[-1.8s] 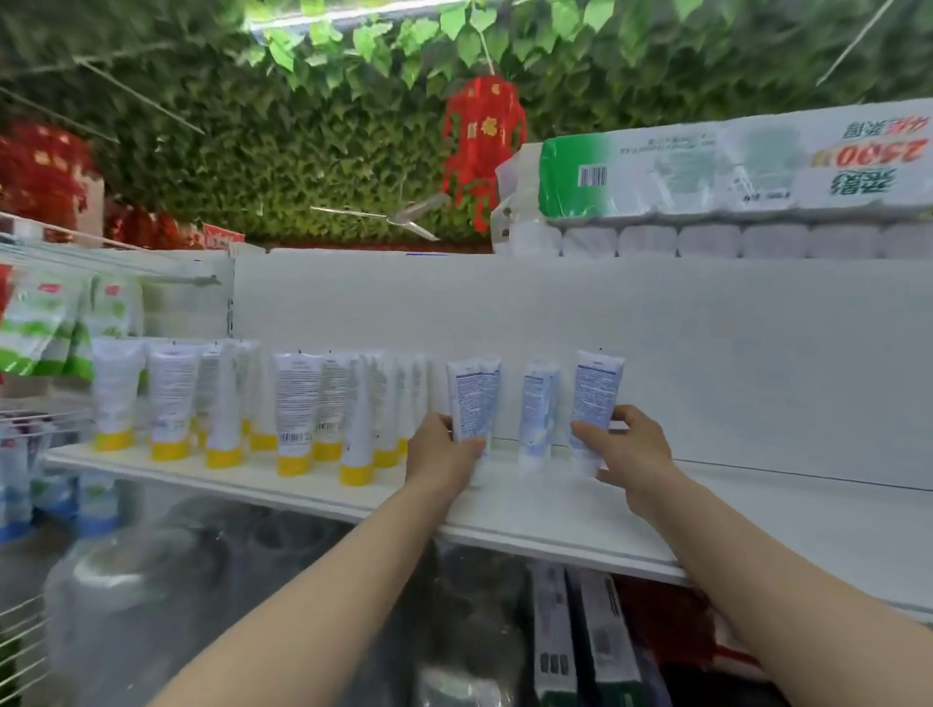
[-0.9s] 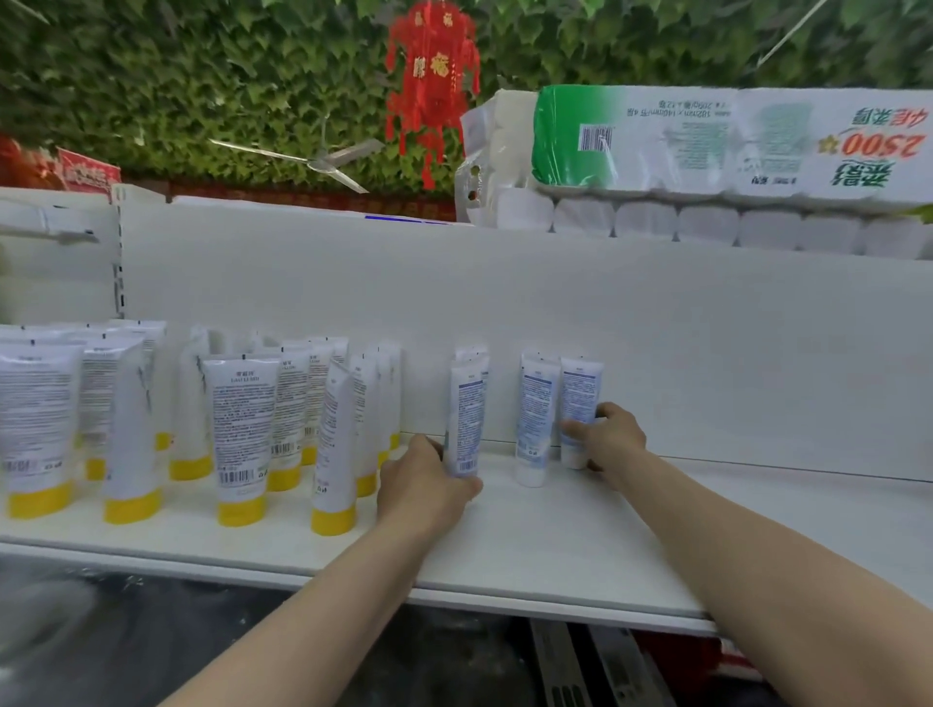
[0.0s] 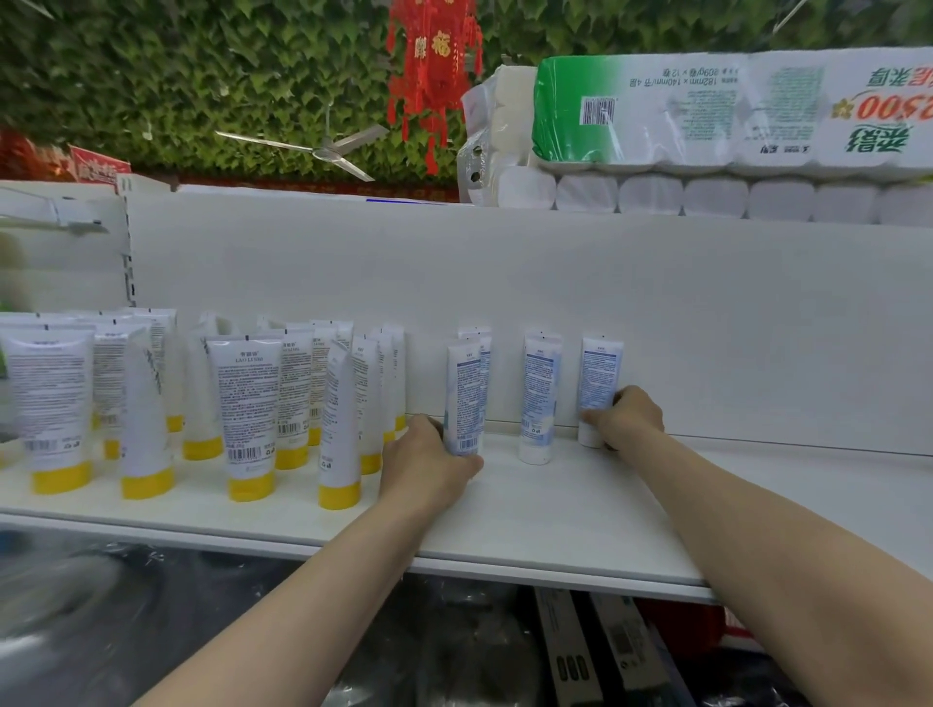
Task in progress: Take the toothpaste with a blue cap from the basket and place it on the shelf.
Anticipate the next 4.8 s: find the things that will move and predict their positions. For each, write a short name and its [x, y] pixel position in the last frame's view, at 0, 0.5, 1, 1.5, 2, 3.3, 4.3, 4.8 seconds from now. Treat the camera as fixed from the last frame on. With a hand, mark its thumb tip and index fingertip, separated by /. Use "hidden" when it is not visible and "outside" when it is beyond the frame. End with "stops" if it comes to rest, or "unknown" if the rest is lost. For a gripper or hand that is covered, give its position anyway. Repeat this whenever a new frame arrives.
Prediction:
white and blue toothpaste tube: hidden hidden hidden [525, 387] [525, 388] [514, 382] [507, 381] hidden
left hand: [479, 453]/[443, 431] [506, 350]/[448, 331] [489, 294]/[456, 285] [475, 318]/[449, 304] [473, 332]/[453, 315] [486, 328]/[463, 329] [473, 341]/[449, 324] [473, 326]/[448, 318]
right hand: [581, 412]/[604, 409] [601, 326]/[624, 328] [538, 314]/[549, 317] [528, 333]/[551, 331] [526, 335]/[552, 325] [522, 326]/[547, 326] [511, 347]/[541, 320] [515, 325]/[545, 317]

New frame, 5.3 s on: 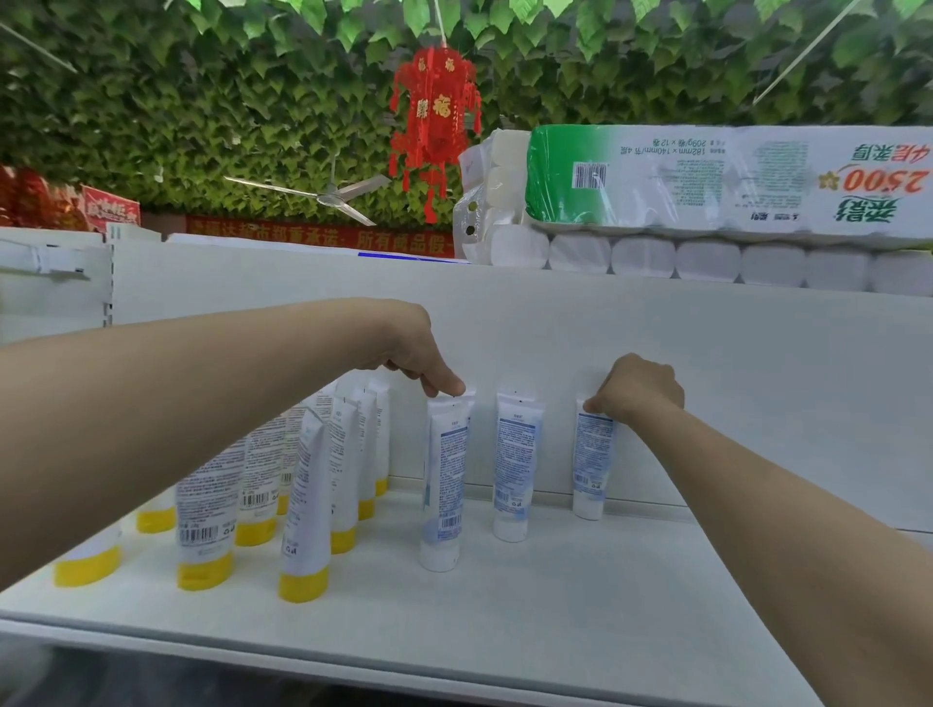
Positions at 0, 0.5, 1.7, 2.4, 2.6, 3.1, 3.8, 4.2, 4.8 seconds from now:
white and blue toothpaste tube: [592, 458] [573, 457] stops
left hand: [467, 387]/[435, 391] [459, 382]/[424, 388] [464, 407]/[428, 410] [449, 422]/[418, 395] [448, 420]/[418, 393] [442, 422]/[410, 396] [448, 417]/[418, 391] [446, 425]/[416, 391] [478, 399]/[447, 358]
right hand: [587, 404]/[616, 392] [576, 399]/[596, 389] [517, 376]/[552, 374] [528, 405]/[551, 394] [524, 405]/[547, 395] [521, 406]/[550, 395] [514, 405]/[544, 396] [520, 406]/[549, 396] [520, 397]/[541, 377]

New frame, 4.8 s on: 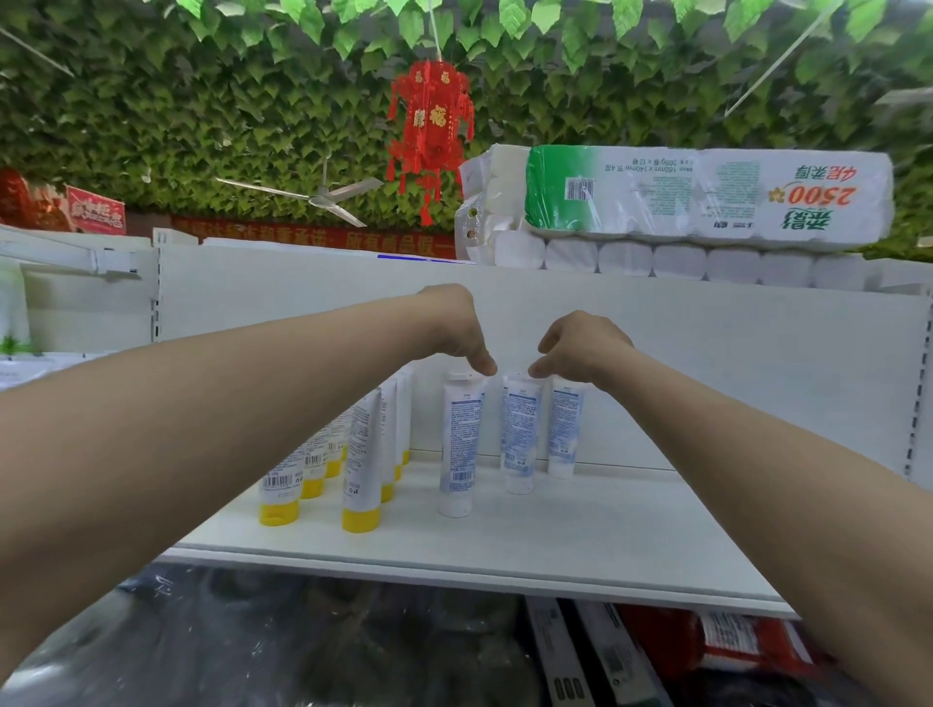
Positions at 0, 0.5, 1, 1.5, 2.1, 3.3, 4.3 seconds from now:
left hand: [499, 370]/[471, 341] [637, 446]/[595, 393] outside outside outside unknown
right hand: [528, 372]/[543, 357] [651, 427]/[660, 371] outside outside unknown

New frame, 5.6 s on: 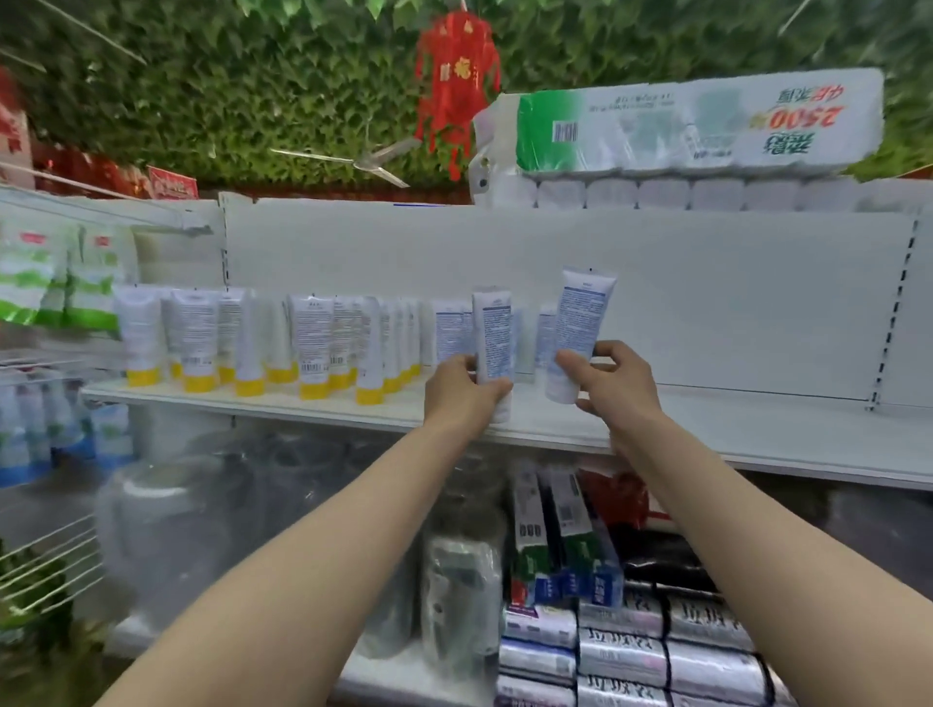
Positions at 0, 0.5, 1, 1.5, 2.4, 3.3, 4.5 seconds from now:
white and blue toothpaste tube: [577, 334] [592, 334] [559, 336] [546, 342] [544, 341] [532, 339] hidden
left hand: [508, 376]/[491, 368] [521, 366]/[505, 364] [517, 373]/[500, 364] [517, 372]/[497, 363] [518, 376]/[496, 365] [527, 356]/[485, 331] outside
right hand: [558, 348]/[576, 352] [582, 351]/[601, 354] [549, 350]/[567, 355] [532, 359]/[552, 360] [534, 367]/[552, 371] [635, 393]/[663, 379] outside

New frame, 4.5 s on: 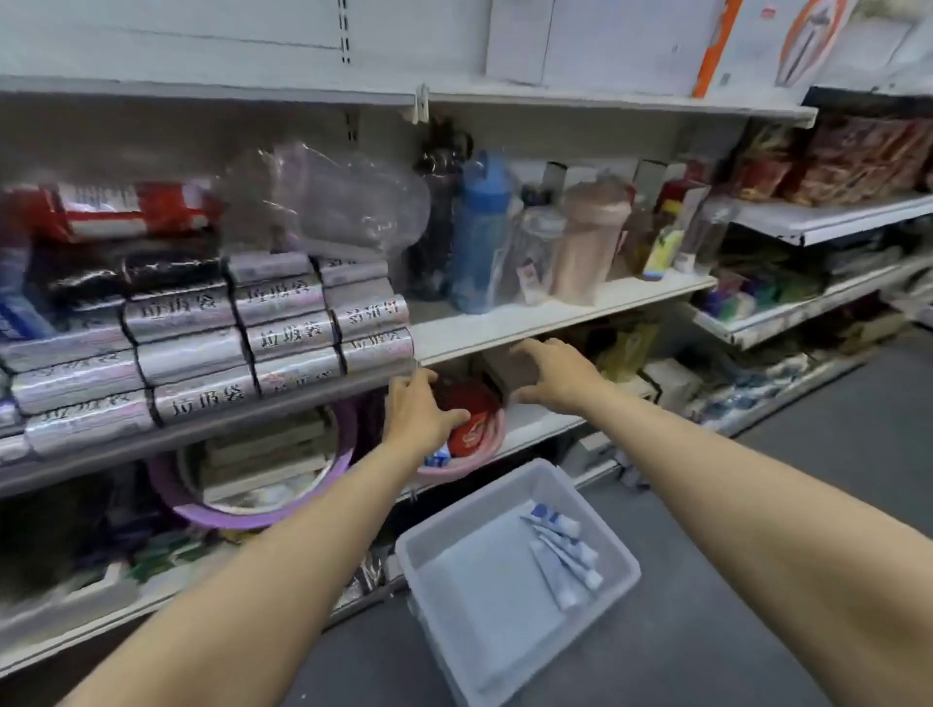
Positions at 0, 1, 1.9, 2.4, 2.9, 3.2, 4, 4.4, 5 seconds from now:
white and blue toothpaste tube: [554, 574] [554, 574] [534, 581] [513, 563] [410, 558] [234, 570] outside outside outside
white and blue toothpaste tube: [569, 547] [569, 547] [545, 553] [536, 541] [447, 514] [309, 496] outside outside outside
left hand: [471, 416]/[436, 382] [549, 567]/[523, 578] [535, 575]/[541, 598] [519, 551]/[525, 568] [427, 557]/[425, 560] [264, 579]/[262, 566] outside outside outside
right hand: [511, 401]/[513, 355] [557, 549]/[572, 544] [542, 567]/[550, 570] [542, 543]/[537, 553] [460, 534]/[445, 540] [307, 552]/[289, 532] outside outside outside

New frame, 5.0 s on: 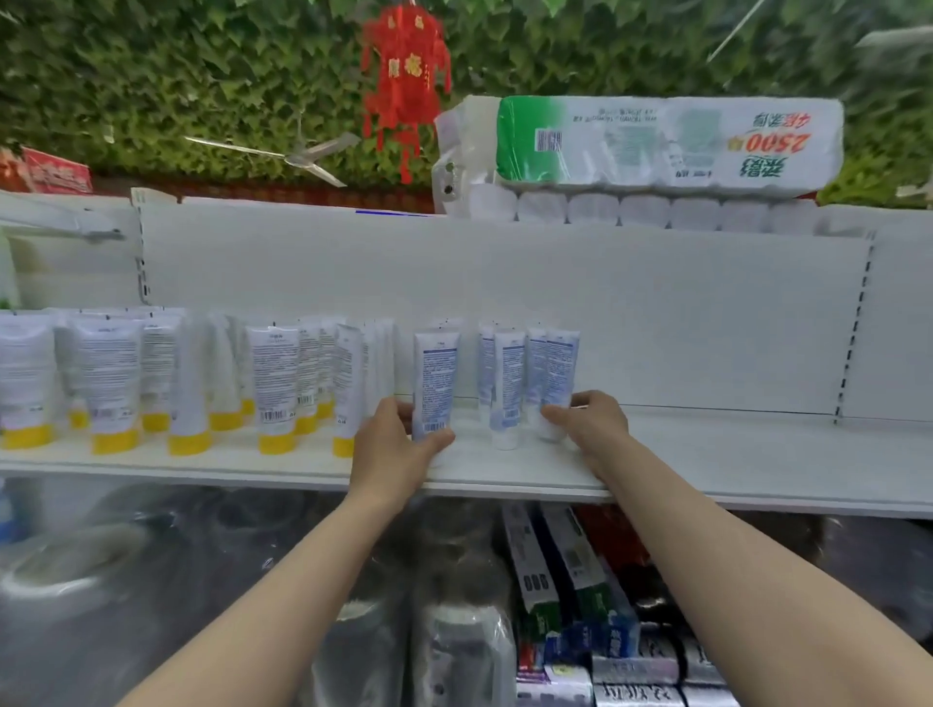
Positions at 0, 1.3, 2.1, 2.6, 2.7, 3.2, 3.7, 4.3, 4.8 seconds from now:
left hand: [451, 427]/[417, 410] [447, 427]/[415, 408] [449, 427]/[410, 407] [493, 444]/[423, 392] [572, 450]/[499, 393] outside outside outside outside
right hand: [544, 405]/[564, 404] [539, 413]/[565, 413] [539, 415]/[568, 413] [641, 431]/[670, 401] [715, 451]/[738, 407] outside outside outside outside

